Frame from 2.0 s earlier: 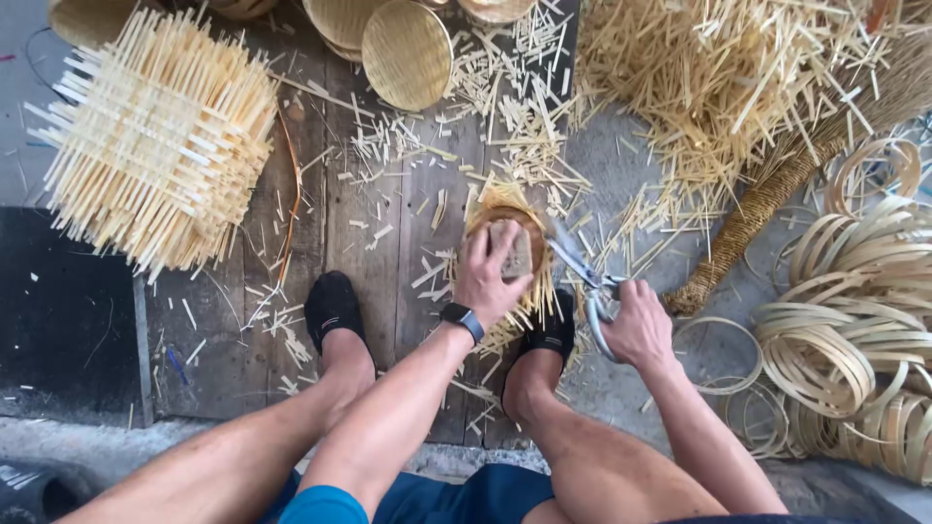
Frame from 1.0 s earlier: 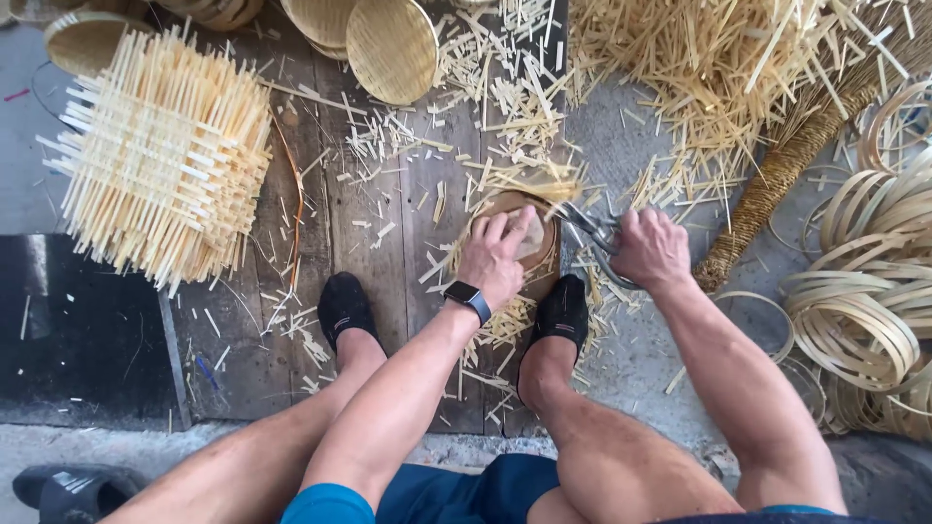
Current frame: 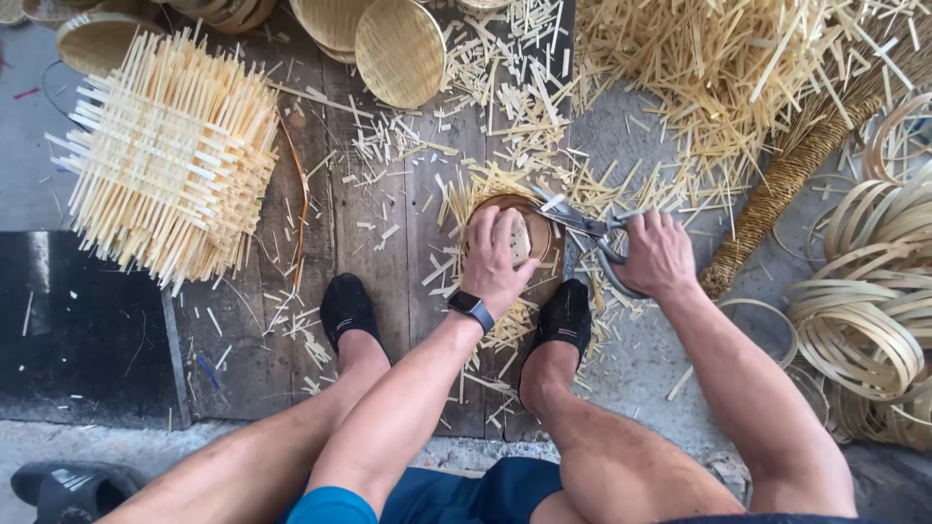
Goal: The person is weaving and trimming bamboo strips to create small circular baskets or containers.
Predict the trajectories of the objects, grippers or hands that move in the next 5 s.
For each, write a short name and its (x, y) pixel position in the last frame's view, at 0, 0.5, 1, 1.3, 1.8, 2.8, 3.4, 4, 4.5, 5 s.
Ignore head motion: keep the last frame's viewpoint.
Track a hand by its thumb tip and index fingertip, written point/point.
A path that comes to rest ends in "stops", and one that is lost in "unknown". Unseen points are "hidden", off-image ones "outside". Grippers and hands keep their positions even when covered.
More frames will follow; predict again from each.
large metal scissors: (596, 230) (581, 226) (584, 230) (580, 228) (679, 204) (662, 204) stops
round wooden mold with block handle: (520, 239) (519, 240) (520, 241) (518, 239) (525, 245) (521, 248) (523, 250) (545, 277) (554, 252) (508, 247)
small round woven bamboo basket: (513, 239) (513, 242) (514, 241) (512, 242) (522, 246) (522, 254) (515, 232) (486, 256) outside hidden
left hand: (533, 263)/(512, 211) (521, 258)/(508, 209) (510, 258)/(535, 221) (534, 271)/(549, 236) (543, 272)/(512, 204) (480, 248)/(491, 248) (490, 259)/(490, 245) (464, 216)/(466, 220) outside (484, 233)/(485, 238)
right hand: (599, 250)/(636, 232) (587, 247)/(627, 222) (599, 247)/(624, 222) (593, 247)/(624, 215) (640, 231)/(689, 235) (559, 263)/(558, 265) (560, 252)/(552, 265) (551, 284)/(554, 260) (572, 252)/(571, 237) (555, 236)/(528, 229)

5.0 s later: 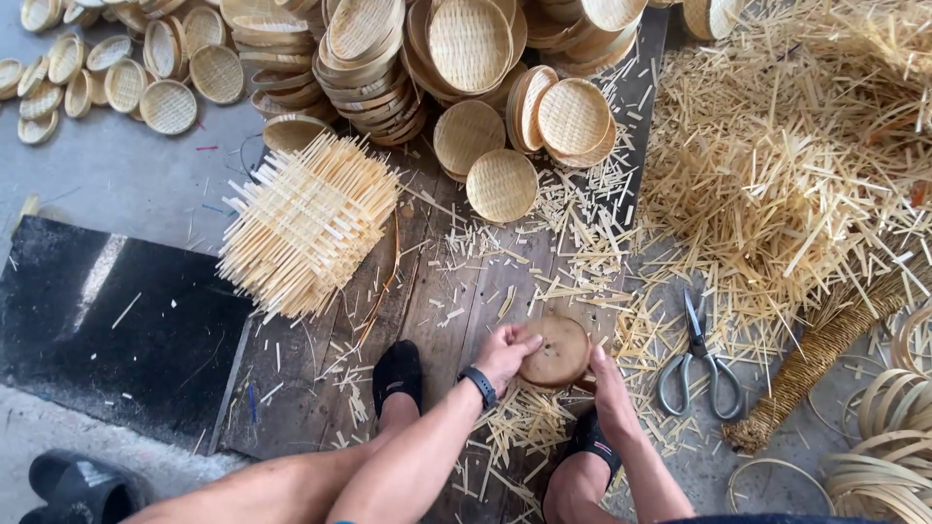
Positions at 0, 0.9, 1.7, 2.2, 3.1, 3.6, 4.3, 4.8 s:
round wooden mold with block handle: (555, 352) (551, 333) hidden hidden hidden hidden hidden hidden
woven bamboo strip mat: (306, 221) (316, 212) (569, 328) (559, 325) (562, 316) (552, 322) stops
thin bamboo ring: (781, 495) (781, 495) (781, 495) (781, 495) (781, 495) (781, 495) (777, 492) (867, 513)
left hand: (535, 335)/(534, 340) (336, 241)/(343, 231) (548, 383)/(563, 377) (513, 327)/(482, 308) (539, 365)/(536, 359) (459, 298)/(435, 294) (617, 425)/(613, 420) (630, 420)/(638, 411)
right hand: (601, 351)/(577, 340) (588, 365)/(576, 372) (669, 343)/(607, 333) (585, 350)/(588, 340) (585, 343)/(592, 334) (723, 463)/(750, 464) (750, 496)/(751, 489) outside

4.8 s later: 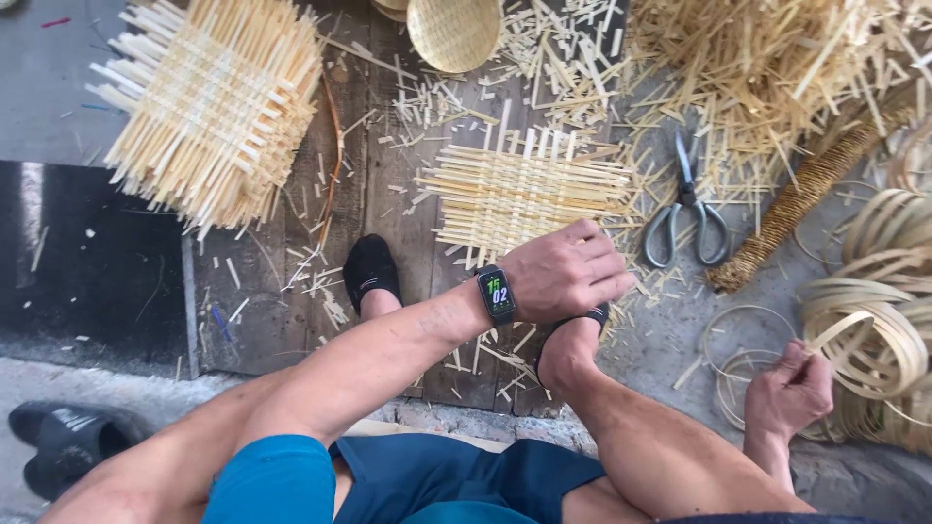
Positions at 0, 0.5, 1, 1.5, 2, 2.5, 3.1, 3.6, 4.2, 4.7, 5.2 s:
woven bamboo strip mat: (524, 196) (524, 196) (524, 196) (524, 196) (524, 196) (524, 196) (524, 196) (524, 196) (524, 217) stops
thin bamboo ring: (852, 345) (642, 319) (592, 287) (554, 279) (492, 219) (492, 204) (493, 222) (489, 224) (510, 233) (510, 220) (515, 223)
left hand: (607, 294)/(616, 283) (617, 230)/(615, 250) (577, 178)/(584, 243) (568, 180)/(549, 205) (478, 173)/(475, 170) (469, 189)/(464, 186) (470, 192)/(464, 186) (469, 194)/(466, 190) (535, 172)/(537, 164) (536, 171)/(526, 175) (519, 165)/(516, 164)
right hand: (785, 348)/(783, 348) (647, 248)/(661, 233) (591, 230)/(600, 203) (645, 190)/(636, 237) (566, 205)/(574, 201) (549, 202)/(557, 195) (549, 211)/(560, 204) (549, 215)/(557, 207) (512, 254)/(506, 279) (557, 195)/(569, 208) (606, 173)/(605, 190)

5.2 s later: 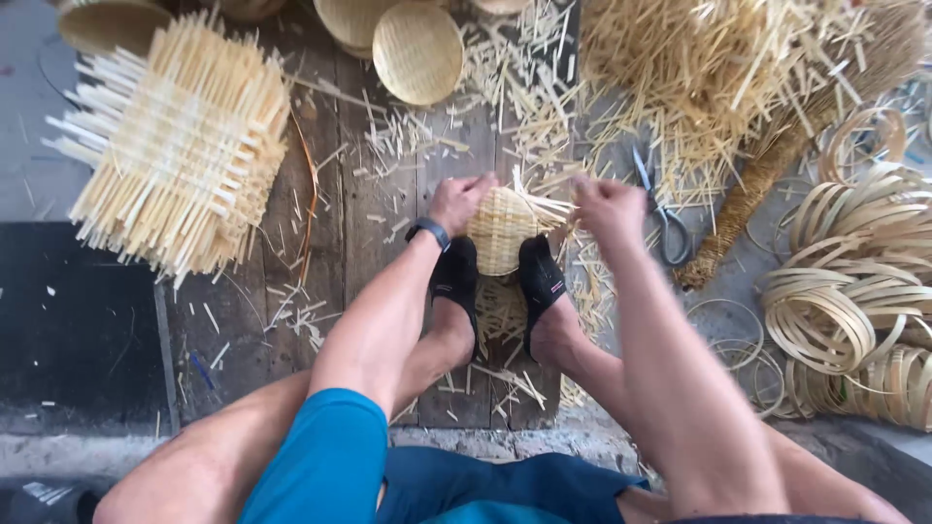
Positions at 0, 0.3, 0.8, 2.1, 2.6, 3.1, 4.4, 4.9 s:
large metal scissors: (651, 204) (651, 204) (648, 210) (589, 229) (595, 222) (607, 224) (598, 220) (606, 225)
round wooden mold with block handle: hidden hidden (523, 245) (517, 223) (527, 218) (532, 223) (531, 224) (532, 232)
woven bamboo strip mat: (502, 229) (514, 194) (544, 234) (531, 204) (546, 204) (541, 217) (537, 213) (541, 222)
thin bamboo ring: (501, 231) (508, 198) hidden hidden hidden hidden hidden hidden
left hand: (493, 181)/(490, 181) (497, 210)/(495, 197) (495, 254)/(527, 209) (548, 224)/(498, 197) (542, 233)/(514, 187) (522, 243)/(542, 189) (536, 249)/(539, 187) (530, 249)/(542, 202)
right hand: (576, 178)/(578, 194) (775, 189)/(789, 197) (642, 256)/(676, 229) (586, 256)/(617, 235) (602, 244)/(631, 228) (628, 239)/(643, 229) (619, 238)/(633, 227) (620, 240)/(637, 231)

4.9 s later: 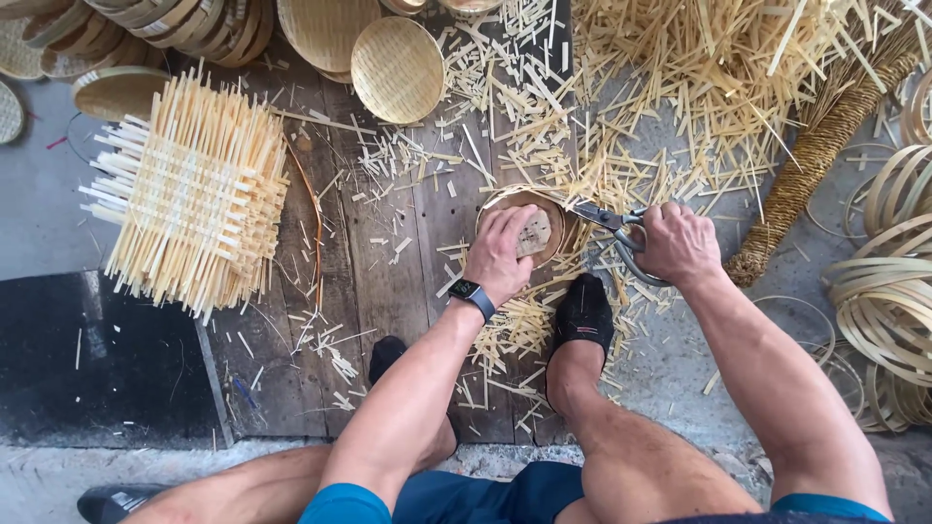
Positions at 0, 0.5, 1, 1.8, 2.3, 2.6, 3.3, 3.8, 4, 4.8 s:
large metal scissors: (612, 221) (602, 217) (603, 218) (606, 219) (676, 184) stops
round wooden mold with block handle: (530, 231) (525, 233) (521, 228) (526, 235) (533, 251) (533, 251) (523, 242) (545, 267) (542, 262) (572, 259)
left hand: (523, 253)/(530, 204) (550, 255)/(542, 212) (541, 255)/(540, 218) (520, 266)/(546, 247) (525, 204)/(524, 201) (526, 203)/(522, 200) (494, 252)/(503, 248) (535, 244)/(527, 222) (524, 227)/(528, 216) outside
right hand: (633, 235)/(656, 222) (622, 232)/(649, 211) (623, 236)/(650, 219) (631, 234)/(652, 227) (589, 240)/(598, 219) (571, 234)/(572, 237) (559, 244)/(557, 254) (529, 267)/(554, 246) (530, 264)/(552, 251) (588, 253)/(582, 251)

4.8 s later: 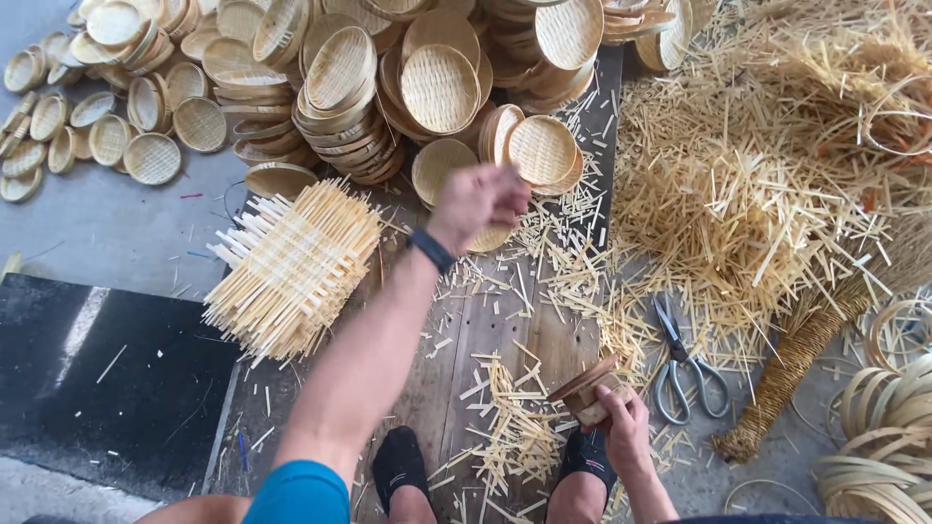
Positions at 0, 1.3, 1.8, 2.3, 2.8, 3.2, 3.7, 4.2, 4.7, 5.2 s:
round wooden mold with block handle: (590, 393) (536, 352) hidden hidden hidden hidden hidden hidden hidden hidden
woven bamboo strip mat: (291, 266) (313, 262) (533, 346) (533, 345) (523, 343) (535, 336) stops
thin bamboo ring: (772, 508) (772, 508) (772, 508) (772, 508) (772, 508) (797, 511) (699, 403) (578, 400) (549, 354) (509, 352)
left hand: (514, 167)/(522, 184) (272, 219)/(264, 221) (531, 411)/(533, 402) (521, 393)/(515, 399) (511, 389)/(508, 388) (553, 433)/(548, 439) (636, 385)/(641, 377) (575, 317)/(573, 377) (532, 318)/(562, 339) (522, 308)/(518, 326)
right hand: (605, 390)/(600, 388) (589, 359)/(584, 356) (585, 367)/(582, 357) (579, 365)/(577, 350) (648, 379)/(640, 380) outside (689, 400)/(701, 376) (604, 389)/(582, 365) (593, 401)/(566, 391) (600, 313)/(594, 346)

